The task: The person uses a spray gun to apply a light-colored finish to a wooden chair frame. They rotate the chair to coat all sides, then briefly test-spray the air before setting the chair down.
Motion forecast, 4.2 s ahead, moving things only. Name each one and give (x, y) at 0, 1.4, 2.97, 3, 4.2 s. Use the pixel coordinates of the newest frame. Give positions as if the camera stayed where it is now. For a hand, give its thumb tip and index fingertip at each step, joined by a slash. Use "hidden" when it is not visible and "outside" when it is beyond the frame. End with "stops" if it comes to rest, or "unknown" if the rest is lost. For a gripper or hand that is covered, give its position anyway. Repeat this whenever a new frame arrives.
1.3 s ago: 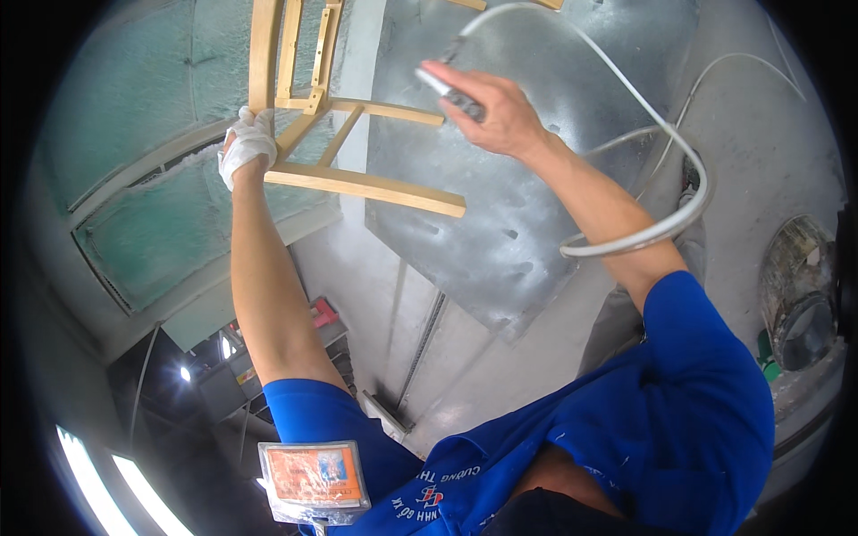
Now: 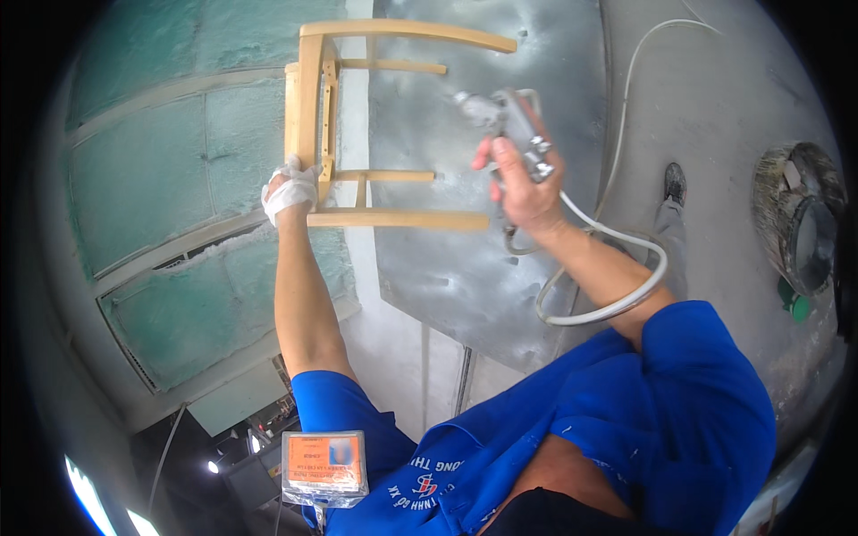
light wooden chair frame: (342, 123) (409, 102) stops
silver spray gun: (512, 127) (683, 17) outside outside (641, 40)
white spray hose: (623, 306) (749, 143) outside outside (740, 170)
left hand: (318, 167)/(295, 160) (649, 196)/(648, 189) (677, 129)/(672, 126) (678, 130)/(673, 127) (655, 260)/(651, 254)
right hand: (498, 145)/(507, 102) (665, 3)/(664, 8) outside outside (637, 34)/(609, 39)

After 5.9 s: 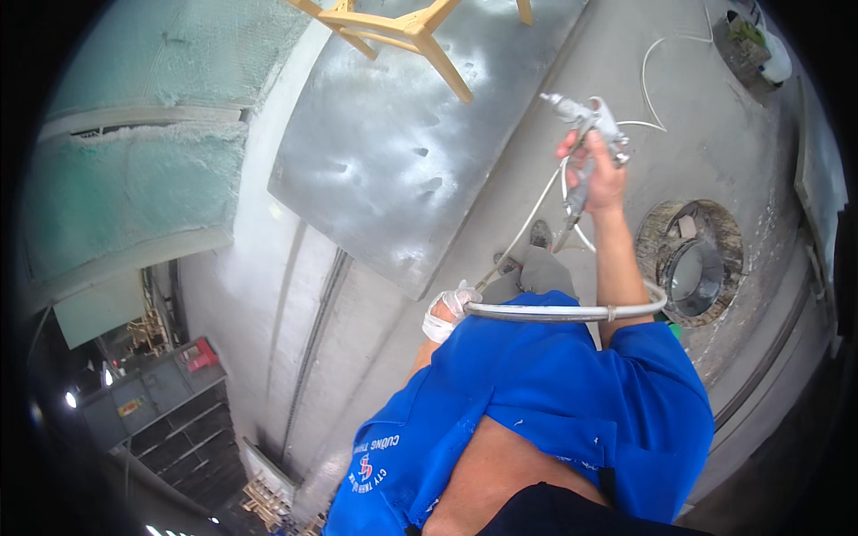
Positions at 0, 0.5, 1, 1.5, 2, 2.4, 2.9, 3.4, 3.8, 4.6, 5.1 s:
silver spray gun: (593, 127) (518, 166) (450, 143) (335, 72) (423, 131) (389, 98) (382, 87) (346, 9) outside outside outside
white spray hose: (570, 314) (547, 291) (447, 332) (424, 280) (442, 303) (416, 266) (392, 260) (450, 258) (589, 195) (597, 103) (640, 85)
left hand: (471, 306)/(473, 300) (453, 299)/(453, 293) (413, 284)/(415, 280) (405, 290)/(408, 287) (405, 297)/(410, 292) (386, 313)/(386, 304) (366, 315)/(367, 310) (392, 286)/(392, 282) (440, 250)/(442, 244) (441, 161)/(445, 147) (466, 161)/(472, 151)
right hand: (590, 131)/(584, 110) (509, 172)/(514, 149) (447, 152)/(434, 111) (326, 84)/(328, 53) (407, 134)/(422, 99) (376, 103)/(393, 80) (375, 83)/(384, 80) (319, 22)/outside outside outside outside

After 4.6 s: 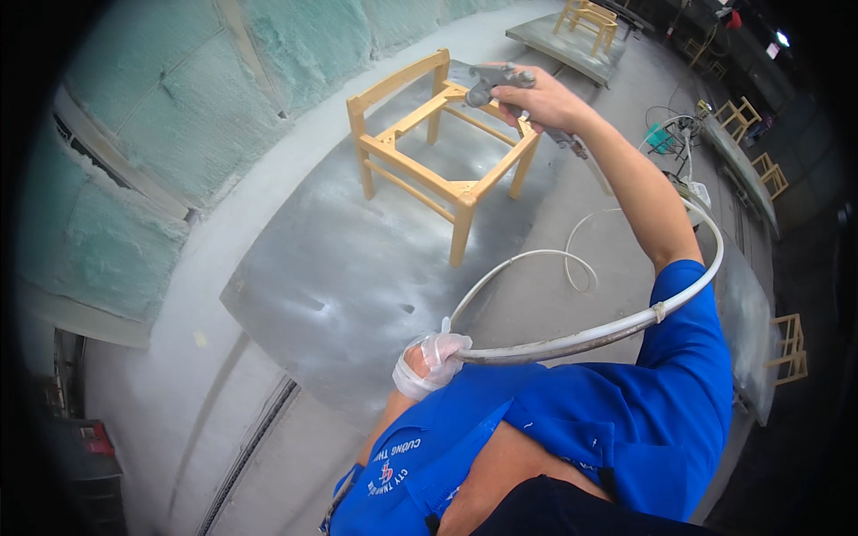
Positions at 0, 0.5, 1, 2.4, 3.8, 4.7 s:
silver spray gun: (504, 84) (508, 74) (541, 87) (483, 133) (460, 125) (598, 136)
white spray hose: (610, 332) (630, 311) (646, 352) (595, 294) (599, 187) (654, 275)
left hand: (455, 356)/(464, 346) (471, 356)/(480, 349) (477, 355)/(489, 343) (472, 348)/(473, 332) (555, 275)/(551, 255) (581, 357)/(582, 341)
right hand: (496, 90)/(482, 76) (505, 81)/(490, 64) (536, 83)/(546, 105) (476, 134)/(478, 119) (458, 132)/(441, 117) (590, 137)/(580, 129)

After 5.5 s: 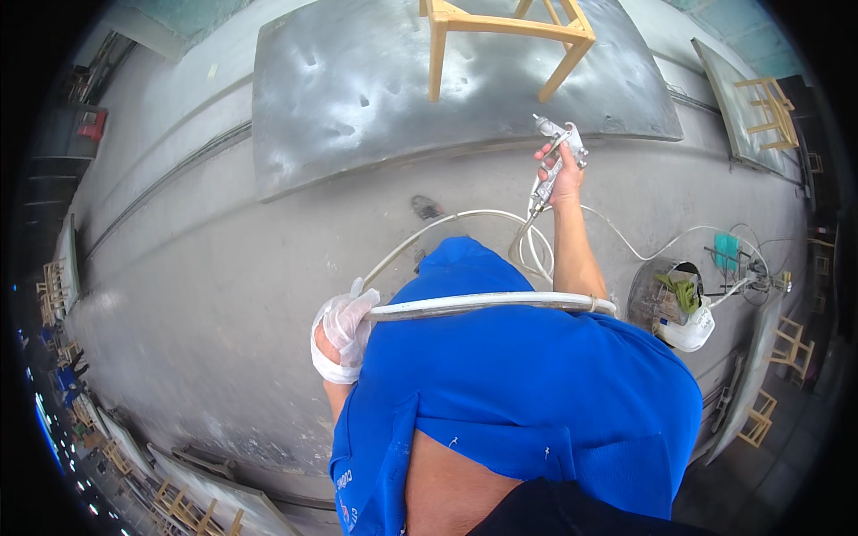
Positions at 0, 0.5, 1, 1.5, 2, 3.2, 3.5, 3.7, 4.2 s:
silver spray gun: (560, 147) (500, 150) (378, 162) hidden hidden hidden hidden hidden hidden
white spray hose: (523, 300) (457, 245) (373, 192) (259, 261) (249, 293) (115, 363) (128, 439) (128, 454) (181, 460)
left hand: (370, 310)/(374, 295) (315, 298)/(308, 279) (283, 295)/(274, 283) (236, 355)/(234, 349) (240, 359)/(239, 353) (157, 350)/(154, 338) (162, 373)/(157, 360) (158, 385)/(152, 375) (137, 391)/(132, 382)
right hand: (562, 141)/(554, 137) (491, 139)/(494, 139) (375, 174)/(377, 172) (280, 215)/(287, 214) (249, 241)/(254, 242) unknown

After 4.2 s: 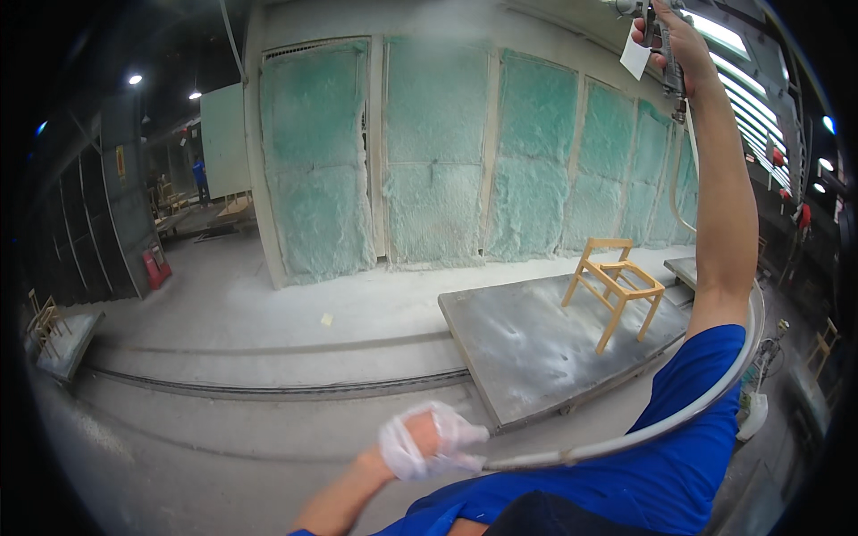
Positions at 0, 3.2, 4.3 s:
silver spray gun: (660, 27) (595, 63) (532, 87)
white spray hose: (643, 434) (586, 444) (556, 361)
right hand: outside (586, 32)/(573, 56) (528, 69)/(521, 78)

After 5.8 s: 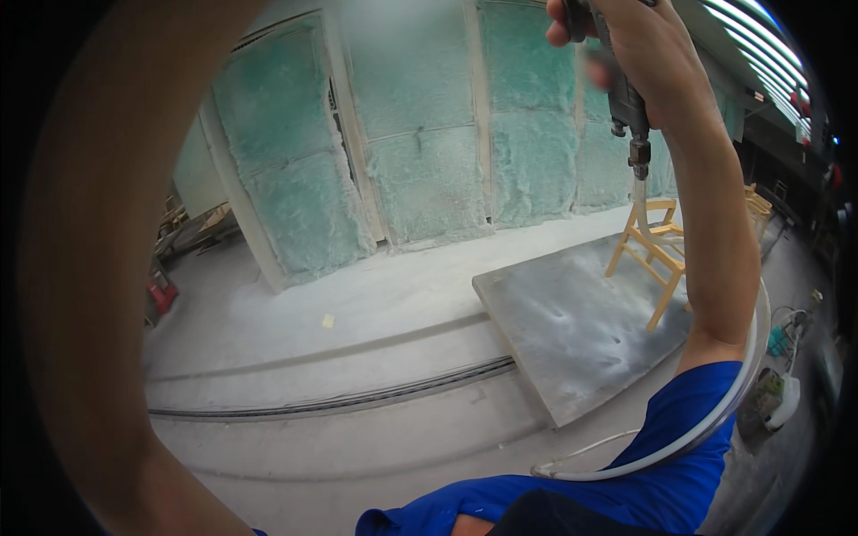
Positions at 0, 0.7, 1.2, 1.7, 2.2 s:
silver spray gun: (610, 47) outside outside outside (345, 121)
white spray hose: (677, 446) (649, 467) (657, 472) (658, 471) (527, 492)
right hand: outside outside outside outside (324, 124)/(334, 107)

